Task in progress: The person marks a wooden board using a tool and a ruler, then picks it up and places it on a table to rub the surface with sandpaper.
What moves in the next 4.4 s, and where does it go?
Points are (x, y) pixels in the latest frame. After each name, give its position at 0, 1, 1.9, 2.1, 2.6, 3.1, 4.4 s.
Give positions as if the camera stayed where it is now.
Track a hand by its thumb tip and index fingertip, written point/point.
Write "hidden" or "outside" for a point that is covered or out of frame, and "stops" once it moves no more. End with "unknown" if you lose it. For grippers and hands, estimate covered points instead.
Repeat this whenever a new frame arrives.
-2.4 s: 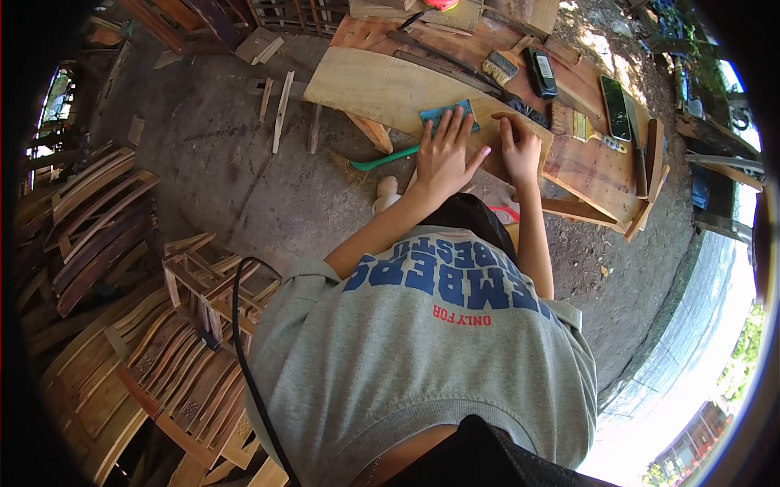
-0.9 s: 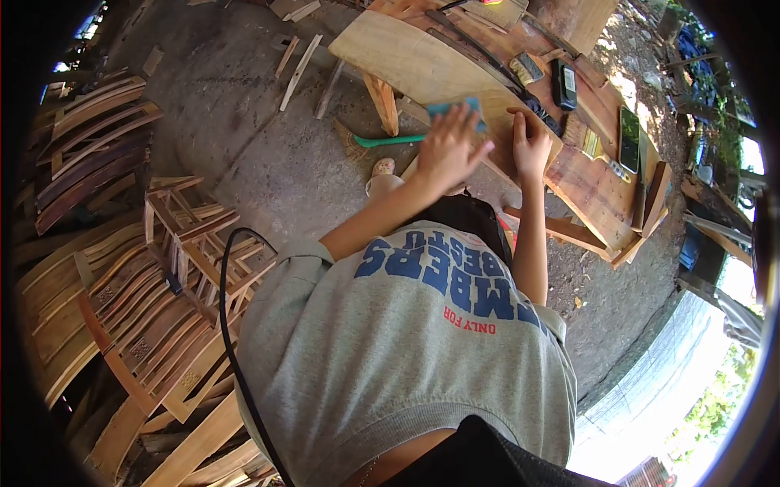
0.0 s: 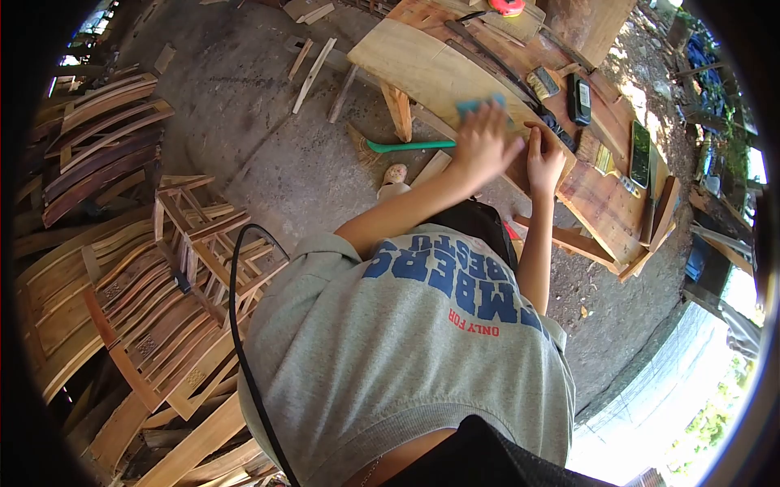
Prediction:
blue sandpaper: (481, 111) (512, 128) (471, 93) (429, 61) (416, 45) (409, 35) (484, 125)
left hand: (507, 125)/(484, 94) (518, 143)/(519, 122) (486, 109)/(482, 88) (447, 77)/(434, 76) (437, 66)/(428, 62) (430, 55)/(420, 53) (496, 149)/(504, 128)
right hand: (535, 129)/(528, 124) (560, 134)/(550, 129) (560, 134)/(549, 130) (561, 136)/(549, 130) (559, 134)/(547, 130) (557, 134)/(546, 130) (550, 132)/(545, 132)

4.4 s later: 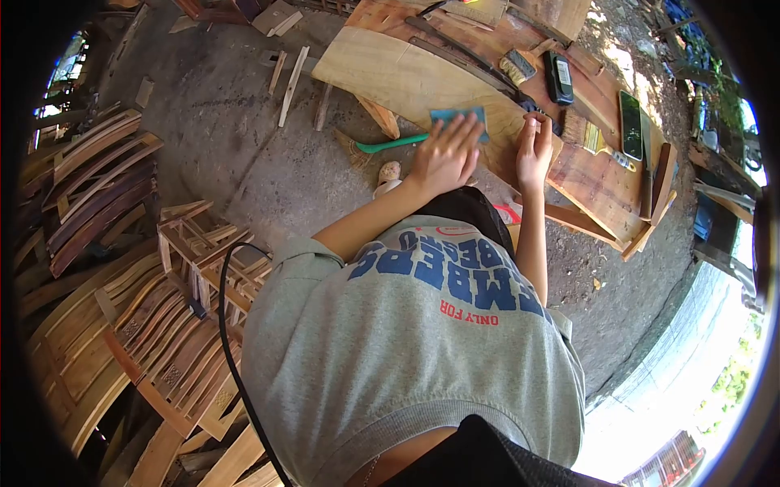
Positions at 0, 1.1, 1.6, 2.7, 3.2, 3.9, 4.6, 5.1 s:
blue sandpaper: (458, 124) (437, 124) (455, 125) (443, 89) (407, 88) (365, 65) (456, 118) (476, 135)
left hand: (474, 147)/(480, 124) (445, 159)/(451, 135) (456, 147)/(465, 130) (447, 107)/(458, 93) (412, 109)/(425, 93) (377, 86)/(375, 65) (456, 136)/(470, 121) (400, 124)/(420, 69)
right hand: (530, 119)/(525, 120) (536, 118)/(520, 129) (540, 121)/(525, 133) (542, 121)/(529, 133) (540, 121)/(526, 132) (541, 120)/(527, 130) (493, 130)/(496, 124) (443, 149)/(465, 128)

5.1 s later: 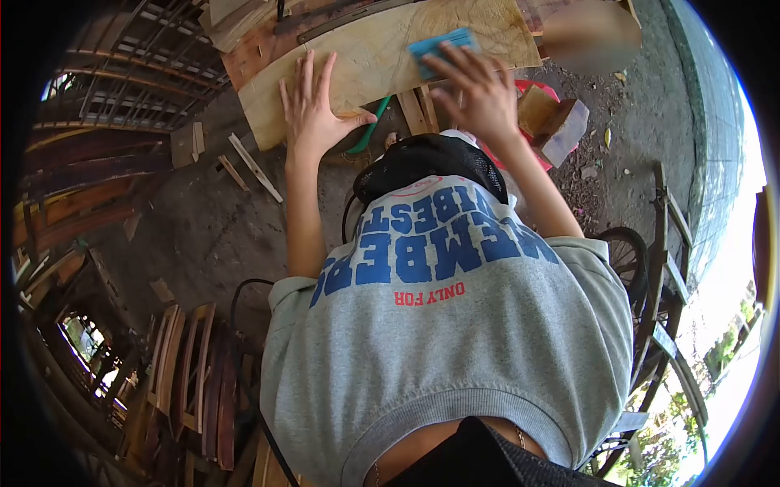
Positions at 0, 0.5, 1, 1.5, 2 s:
blue sandpaper: (444, 54) (522, 42) (501, 35) (436, 41) (412, 44)
left hand: (374, 108)/(336, 52) (339, 105)/(336, 52) stops
right hand: (432, 91)/(429, 57) (494, 65)/(505, 38) (467, 60)/(478, 34) (406, 78)/(418, 46) (389, 81)/(398, 46)

